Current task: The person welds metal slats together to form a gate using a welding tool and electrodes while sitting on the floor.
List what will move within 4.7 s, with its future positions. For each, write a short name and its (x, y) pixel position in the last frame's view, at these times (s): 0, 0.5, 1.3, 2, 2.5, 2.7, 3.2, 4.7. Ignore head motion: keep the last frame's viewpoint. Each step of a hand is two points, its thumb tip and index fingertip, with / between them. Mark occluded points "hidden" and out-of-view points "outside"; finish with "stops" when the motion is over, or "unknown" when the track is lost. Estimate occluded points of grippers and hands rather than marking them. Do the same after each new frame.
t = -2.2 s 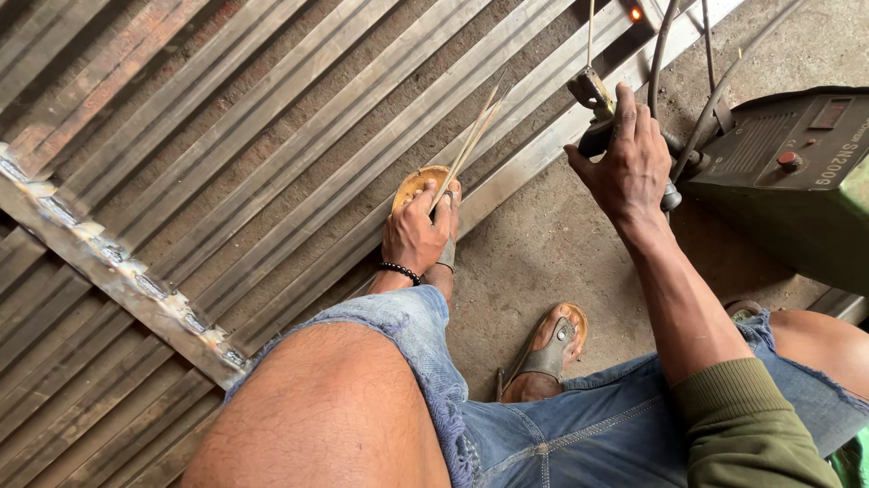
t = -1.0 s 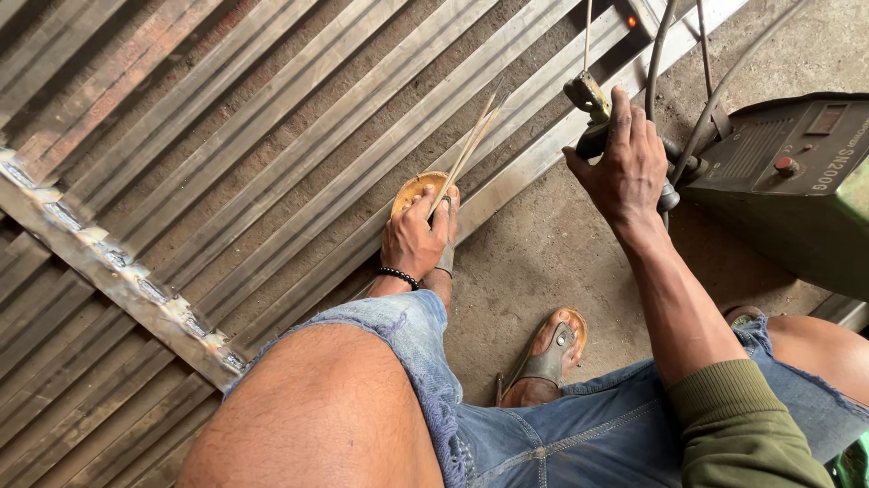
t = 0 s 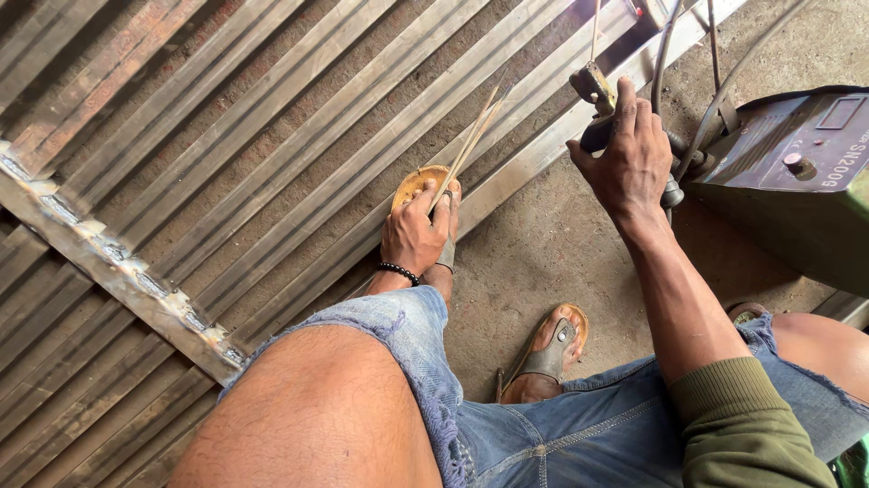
black electrode holder with welding rod: (604, 115) (601, 114) (603, 116) (603, 115) (706, 123) (691, 96) (616, 110) (613, 113)
right hand: (572, 147)/(628, 80) (570, 146)/(629, 78) (571, 149)/(628, 82) (572, 147)/(631, 81) (716, 84)/(740, 78) (648, 114)/(763, 59) (578, 141)/(666, 54) (574, 146)/(662, 63)

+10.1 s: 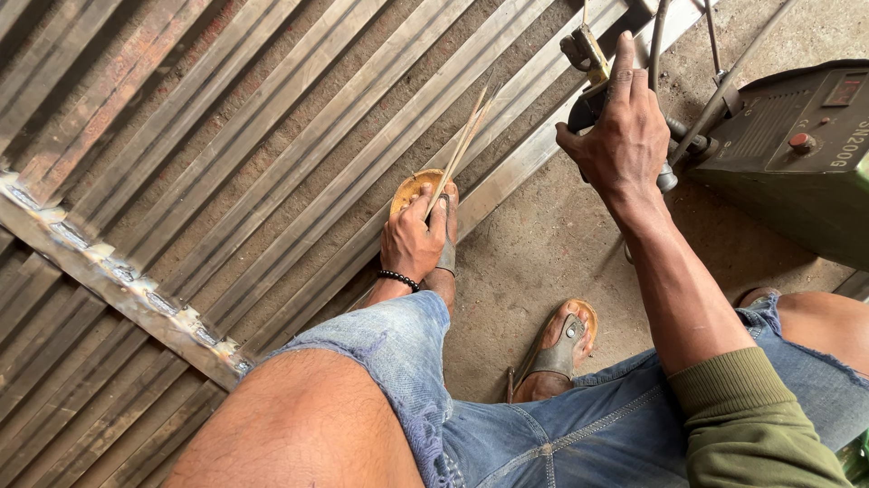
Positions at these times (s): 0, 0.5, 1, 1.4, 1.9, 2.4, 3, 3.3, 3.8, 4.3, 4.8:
black electrode holder with welding rod: (595, 89) (597, 91) (593, 94) (596, 93) (596, 90) (625, 118) (639, 143) (636, 137) stops
right hand: (560, 128)/(633, 40) (562, 128)/(637, 41) (561, 132)/(635, 43) (561, 129)/(634, 42) (561, 127)/(633, 43) (587, 154)/(658, 63) (615, 186)/(655, 103) (611, 182)/(654, 96) (611, 179)/(654, 93) stops

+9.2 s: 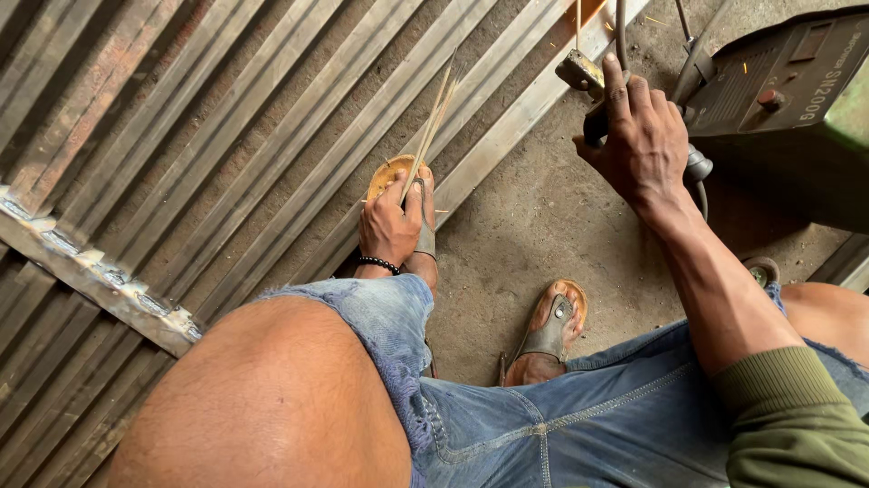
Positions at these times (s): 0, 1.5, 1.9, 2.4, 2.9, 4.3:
black electrode holder with welding rod: (597, 99) (600, 92) (822, 185) outside outside hidden
bunch of thin welding electrodes: (428, 134) (427, 130) (469, 38) outside outside (405, 103)
grey welding cable with black plug: (621, 34) (621, 34) (621, 34) (640, 38) outside (405, 145)
left hand: (416, 184)/(403, 171) (414, 182)/(402, 168) (452, 107)/(444, 124) outside outside (376, 147)/(368, 161)
right hand: (579, 141)/(620, 53) (577, 135)/(634, 47) (866, 159)/outside outside outside outside

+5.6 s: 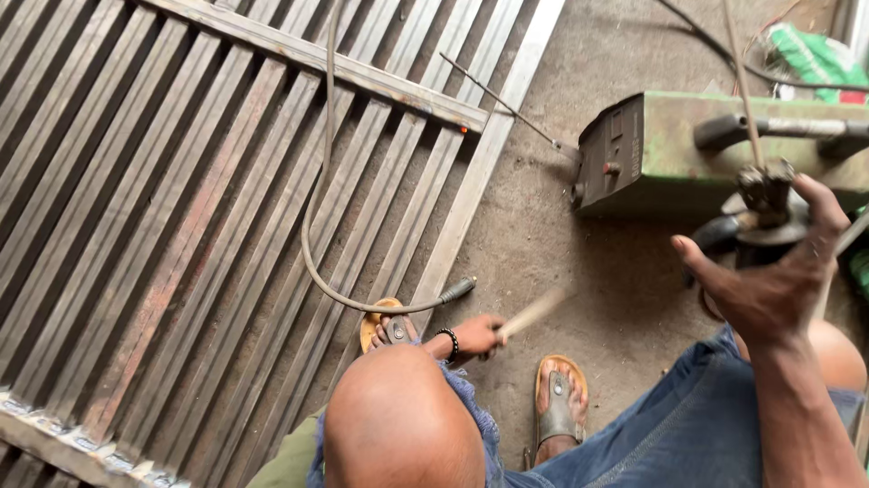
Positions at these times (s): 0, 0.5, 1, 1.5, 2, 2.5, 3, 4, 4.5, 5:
black electrode holder with welding rod: (760, 228) (712, 213) (726, 212) (734, 185) (733, 155) (715, 173) (712, 168) (692, 171) (688, 177) (688, 170)
bunch of thin welding electrodes: (527, 319) (526, 292) (545, 298) stops
grey welding cable with black plug: (356, 305) (356, 305) (356, 312) (375, 337) (438, 260) (440, 252) (438, 244) (440, 252) (443, 256) (439, 244)
left hand: (504, 336)/(509, 333) (514, 328)/(515, 330) (460, 302)/(444, 290) (462, 272)/(458, 261) (538, 194)/(537, 188) (547, 181)/(549, 188) (543, 178)/(552, 179) (551, 190)/(548, 187) (550, 189)/(546, 185) (547, 182)/(549, 179)
right hand: (674, 239)/(789, 184) (643, 243)/(733, 180) (651, 236)/(747, 179) (659, 219)/(772, 161) (672, 208)/(778, 138) (653, 223)/(756, 152) (655, 224)/(757, 153) (647, 215)/(715, 145) (635, 216)/(712, 149) (638, 216)/(721, 139)

